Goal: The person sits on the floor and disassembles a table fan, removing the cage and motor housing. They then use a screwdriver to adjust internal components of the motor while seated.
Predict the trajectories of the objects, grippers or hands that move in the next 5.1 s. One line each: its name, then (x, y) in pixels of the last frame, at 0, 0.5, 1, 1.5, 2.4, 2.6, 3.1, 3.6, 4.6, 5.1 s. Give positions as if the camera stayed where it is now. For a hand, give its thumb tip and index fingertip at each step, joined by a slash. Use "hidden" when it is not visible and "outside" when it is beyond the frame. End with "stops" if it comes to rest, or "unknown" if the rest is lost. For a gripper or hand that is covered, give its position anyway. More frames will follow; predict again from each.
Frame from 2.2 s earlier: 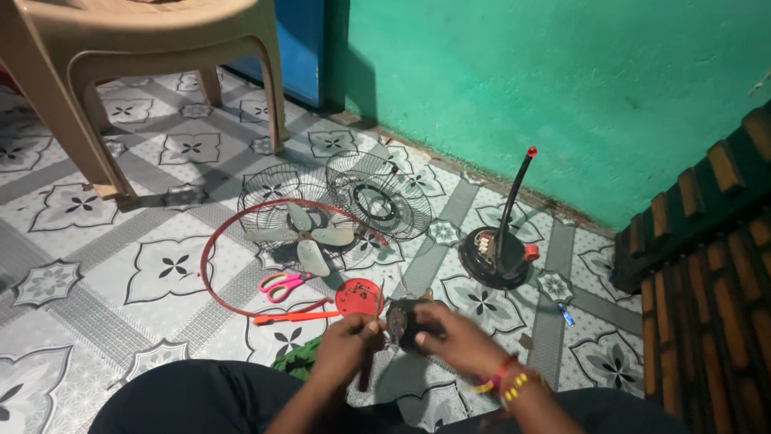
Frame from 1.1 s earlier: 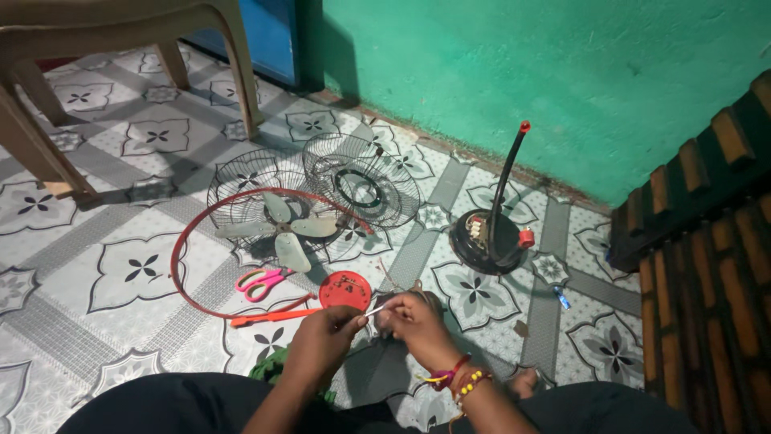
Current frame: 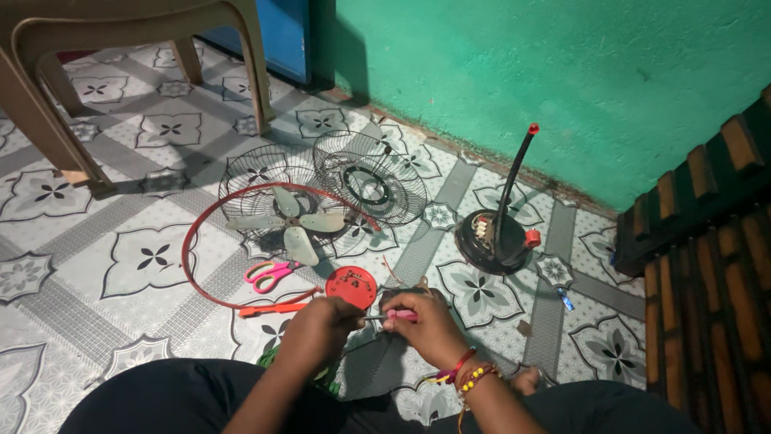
pink-handled screwdriver: (388, 316) (388, 312) (385, 325) (390, 318) (328, 286) (336, 294) (362, 319) (364, 315) (370, 327) (380, 336)
black plastic motor cover: (396, 301) (396, 301) (396, 301) (396, 301) (404, 306) (407, 309) (407, 311) (403, 314) (403, 325) (410, 328)
left hand: (360, 325)/(360, 318) (362, 322)/(358, 316) (362, 341)/(368, 329) (342, 342)/(348, 330) (336, 289)/(338, 308) (355, 333)/(345, 315) (341, 334)/(351, 326) (341, 332)/(358, 312) (350, 350)/(363, 335) (357, 363)/(375, 334)
right hand: (387, 325)/(387, 314) (387, 321)/(383, 311) (389, 327)/(385, 313) (405, 322)/(403, 317) (379, 335)/(390, 286) (393, 342)/(392, 282) (395, 333)/(406, 282) (395, 335)/(401, 286) (403, 344)/(390, 300) (415, 345)/(395, 305)

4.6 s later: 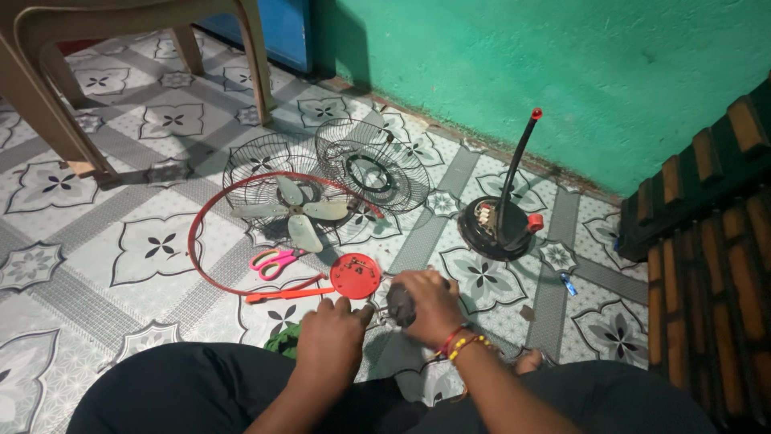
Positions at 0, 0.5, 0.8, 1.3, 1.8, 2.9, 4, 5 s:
pink-handled screwdriver: (372, 311) (382, 320) (385, 318) (375, 323) (380, 319) (364, 308) (392, 291) (393, 291)
left hand: (353, 334)/(365, 318) (360, 346)/(378, 318) (367, 352)/(381, 322) (373, 331)/(357, 327) (375, 324)/(351, 334) (365, 317)/(351, 313) (401, 292)/(399, 313) (399, 294)/(399, 309)
right hand: (405, 328)/(392, 284) (417, 329)/(397, 290) (419, 328)/(399, 291) (420, 327)/(400, 291) (420, 327)/(401, 289) (424, 323)/(402, 285) (415, 325)/(405, 282) (413, 325)/(403, 279)

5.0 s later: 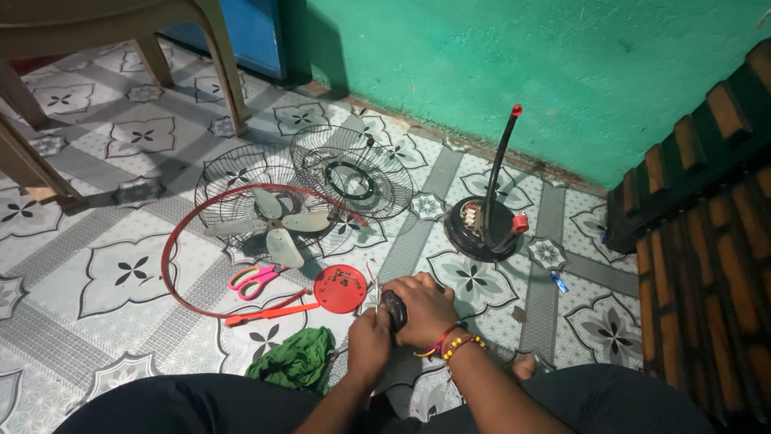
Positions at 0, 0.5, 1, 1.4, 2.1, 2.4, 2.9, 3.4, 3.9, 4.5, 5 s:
pink-handled screwdriver: (377, 304) (380, 301) (366, 306) (375, 301) (377, 299) (374, 301) (376, 298) (364, 306) (358, 306) (352, 307) (333, 303)
left hand: (383, 307)/(385, 322) (387, 304)/(383, 315) (385, 311)/(377, 316) (383, 308)/(381, 321) (384, 309)/(379, 321) (382, 301)/(377, 320) (382, 304)/(377, 314) (378, 301)/(368, 309) (377, 306)/(370, 322) (363, 306)/(355, 321) (352, 311)/(349, 321)
right hand: (398, 339)/(386, 292) (392, 324)/(387, 290) (393, 329)/(383, 293) (393, 333)/(383, 294) (387, 329)/(384, 291) (396, 335)/(383, 294) (387, 323)/(383, 289) (391, 328)/(380, 291) (389, 323)/(382, 288) (390, 342)/(380, 289) (399, 343)/(383, 288)

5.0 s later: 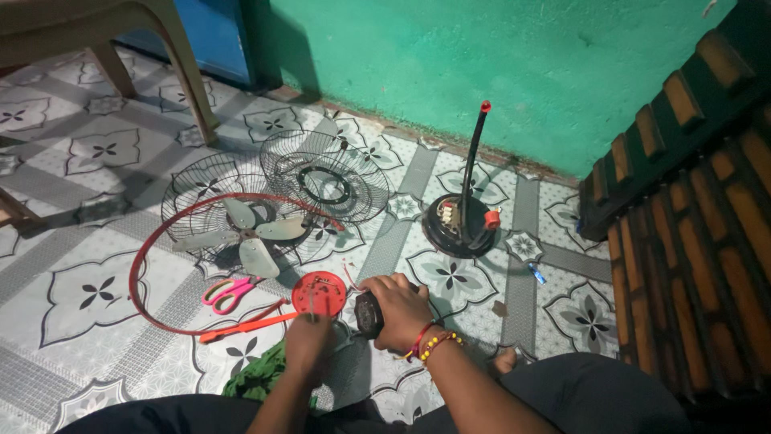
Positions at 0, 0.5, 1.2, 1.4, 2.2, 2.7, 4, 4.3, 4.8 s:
pink-handled screwdriver: (312, 310) hidden hidden hidden (322, 385) stops
black plastic motor cover: (371, 313) (379, 314) (373, 313) (348, 316) (330, 306) (345, 310) (378, 285) (379, 284) (366, 296)
metal fan motor: hidden hidden (401, 314) (394, 315) (393, 325) (404, 320) (400, 333) (401, 340) (396, 342)
left hand: (331, 318)/(329, 327) (343, 345)/(330, 327) (383, 338)/(362, 294) (355, 320)/(340, 288) (300, 289)/(333, 300) (316, 297)/(325, 322) (368, 322)/(362, 303) (363, 317)/(365, 311) (329, 341)/(326, 333)
right hand: (380, 346)/(361, 292) (379, 299)/(379, 259) (397, 275)/(389, 286) (394, 281)/(388, 291) (394, 286)/(385, 299) (409, 281)/(393, 295) (398, 303)/(395, 310) (395, 308)/(389, 314) (403, 339)/(413, 302)

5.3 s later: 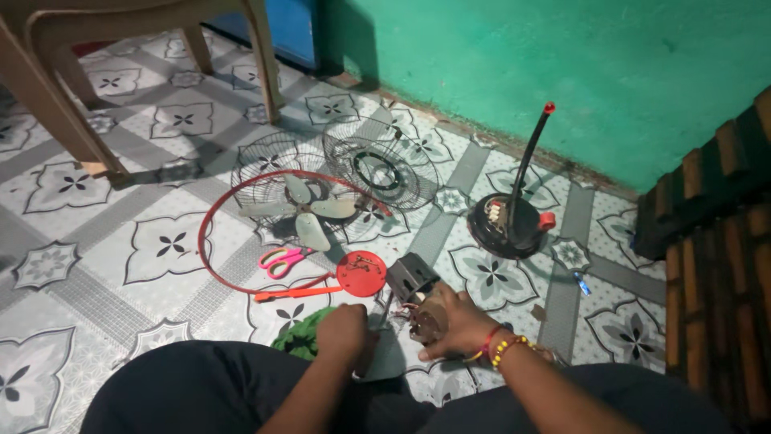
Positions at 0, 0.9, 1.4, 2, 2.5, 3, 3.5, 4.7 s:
black plastic motor cover: (411, 276) (390, 271) (412, 256) (412, 253) (411, 256) (408, 254) (406, 258) (394, 276)
metal fan motor: (430, 322) (425, 298) (438, 281) (441, 283) (439, 284) (436, 282) (436, 286) (432, 291)
small silver wrench: hidden (385, 305) (398, 297) (399, 293) stops
left hand: (372, 347)/(359, 333) (375, 316)/(381, 308) (395, 295)/(393, 296) (398, 291)/(395, 293) (400, 295)/(393, 292) (398, 299)/(405, 291) (392, 290)/(395, 294) (396, 287)/(385, 295)
right hand: (423, 356)/(441, 284) (440, 314)/(423, 282) (446, 286)/(437, 262) (448, 289)/(437, 259) (447, 290)/(438, 258) (446, 292)/(433, 259) (445, 296)/(433, 259) (440, 302)/(430, 271)

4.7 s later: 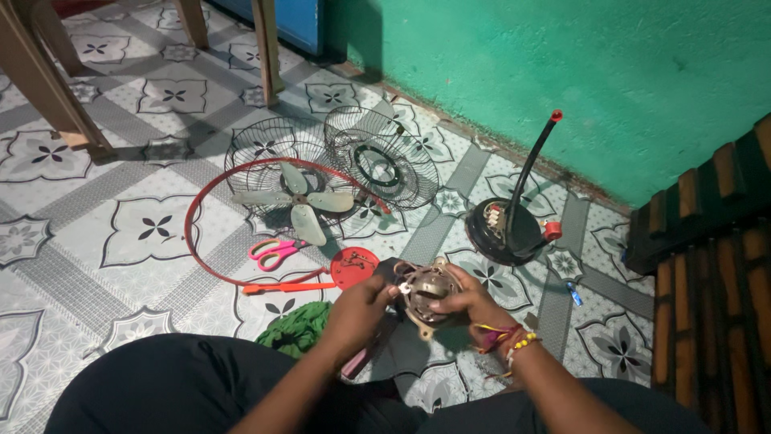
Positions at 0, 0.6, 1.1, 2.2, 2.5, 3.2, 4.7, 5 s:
left hand: (395, 290)/(382, 298) (388, 287)/(381, 291) (385, 301)/(383, 293) (392, 294)/(383, 282) (387, 303)/(388, 290) stops
right hand: (439, 308)/(428, 274) (436, 306)/(424, 271) (434, 322)/(413, 284) (435, 305)/(422, 272) (436, 313)/(415, 278) (431, 301)/(425, 265) (419, 308)/(416, 272) (423, 309)/(417, 271)

